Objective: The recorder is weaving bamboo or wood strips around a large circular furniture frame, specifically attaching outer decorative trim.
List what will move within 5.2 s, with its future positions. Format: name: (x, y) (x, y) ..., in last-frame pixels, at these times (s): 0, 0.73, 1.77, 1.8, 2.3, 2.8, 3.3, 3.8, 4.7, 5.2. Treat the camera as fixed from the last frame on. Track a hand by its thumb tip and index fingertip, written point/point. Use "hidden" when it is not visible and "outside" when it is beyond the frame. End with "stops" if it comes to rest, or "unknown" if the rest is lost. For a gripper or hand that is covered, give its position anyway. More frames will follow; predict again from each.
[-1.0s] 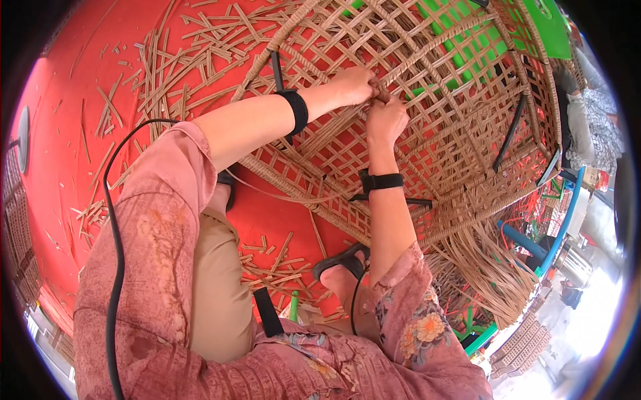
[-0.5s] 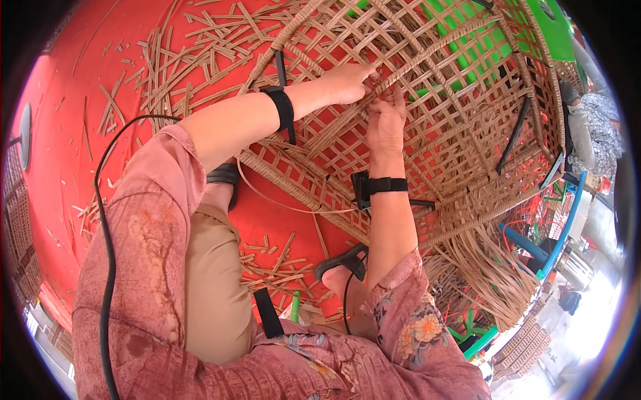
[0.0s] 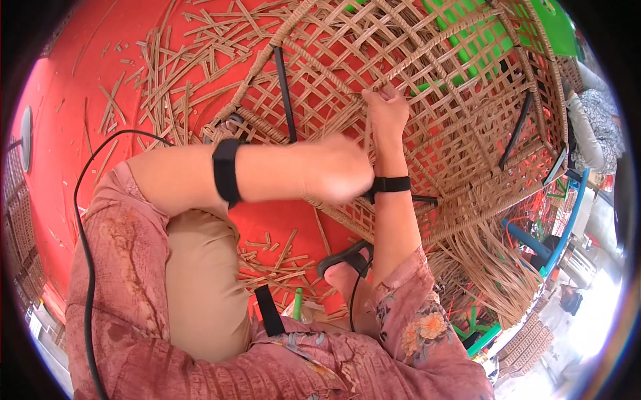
long thin tan weaving strip: (368, 135) (371, 263) (336, 236) (334, 237) (335, 236) (313, 222) (360, 157) (379, 169) (289, 205) (286, 202)
left hand: (345, 191)/(339, 186) (367, 92)/(362, 82) (371, 92)/(365, 86) (367, 92)/(364, 87) (357, 85)/(367, 82) (353, 87)/(353, 82) (335, 247)/(324, 230) (367, 132)/(361, 123) (359, 90)/(369, 68) (367, 96)/(359, 85)
right hand: (369, 90)/(378, 87) (372, 97)/(372, 90) (373, 100)/(393, 82) (371, 100)/(392, 82) (370, 99)/(390, 79) (374, 100)/(388, 81) (360, 94)/(379, 94) (368, 99)/(370, 95) (375, 104)/(377, 94) (374, 99)/(374, 94)

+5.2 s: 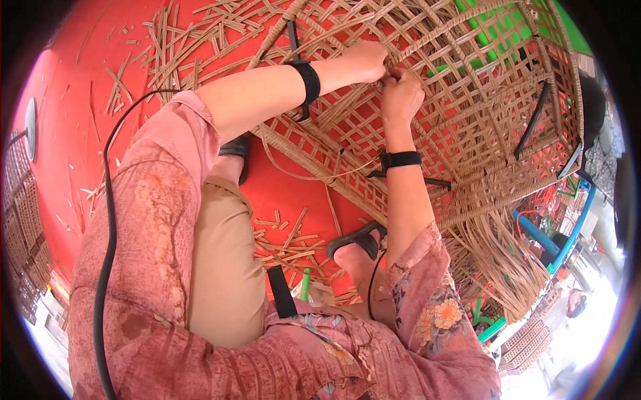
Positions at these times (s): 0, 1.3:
long thin tan weaving strip: (298, 179) (393, 60)
left hand: (385, 74)/(377, 62) (372, 65)/(386, 56)
right hand: (392, 77)/(392, 71) (391, 79)/(422, 64)

